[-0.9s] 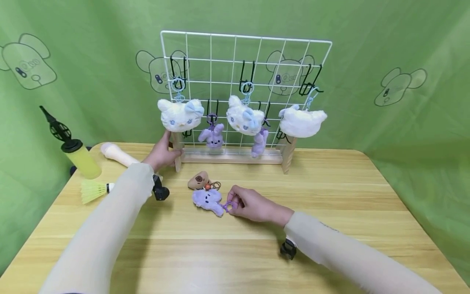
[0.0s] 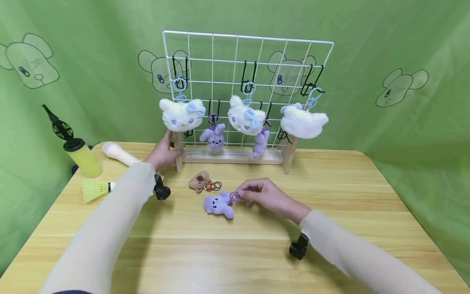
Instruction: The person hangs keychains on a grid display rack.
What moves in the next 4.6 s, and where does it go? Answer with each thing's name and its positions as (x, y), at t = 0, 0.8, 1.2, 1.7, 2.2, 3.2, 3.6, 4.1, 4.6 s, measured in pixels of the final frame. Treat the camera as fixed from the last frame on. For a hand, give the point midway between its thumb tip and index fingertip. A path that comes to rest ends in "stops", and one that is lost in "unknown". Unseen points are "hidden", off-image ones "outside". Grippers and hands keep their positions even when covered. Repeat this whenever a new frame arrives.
purple plush bunny keychain: (218, 205) (269, 185) (284, 167) (282, 161) (280, 159) stops
right hand: (249, 194) (291, 162) (305, 149) (304, 144) (301, 143) (299, 169) (260, 182) (232, 184) (228, 187)

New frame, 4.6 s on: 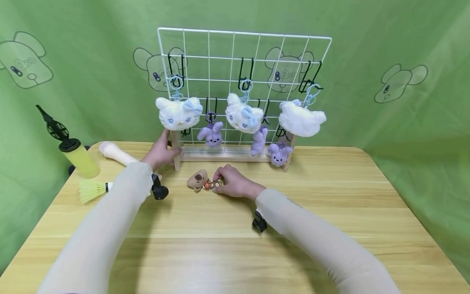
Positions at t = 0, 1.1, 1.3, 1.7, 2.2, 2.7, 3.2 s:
brown capybara keychain: (200, 181) (201, 180) (201, 179) (193, 168) (182, 158) stops
right hand: (226, 185) (227, 175) (223, 167) (210, 148) (202, 137) stops

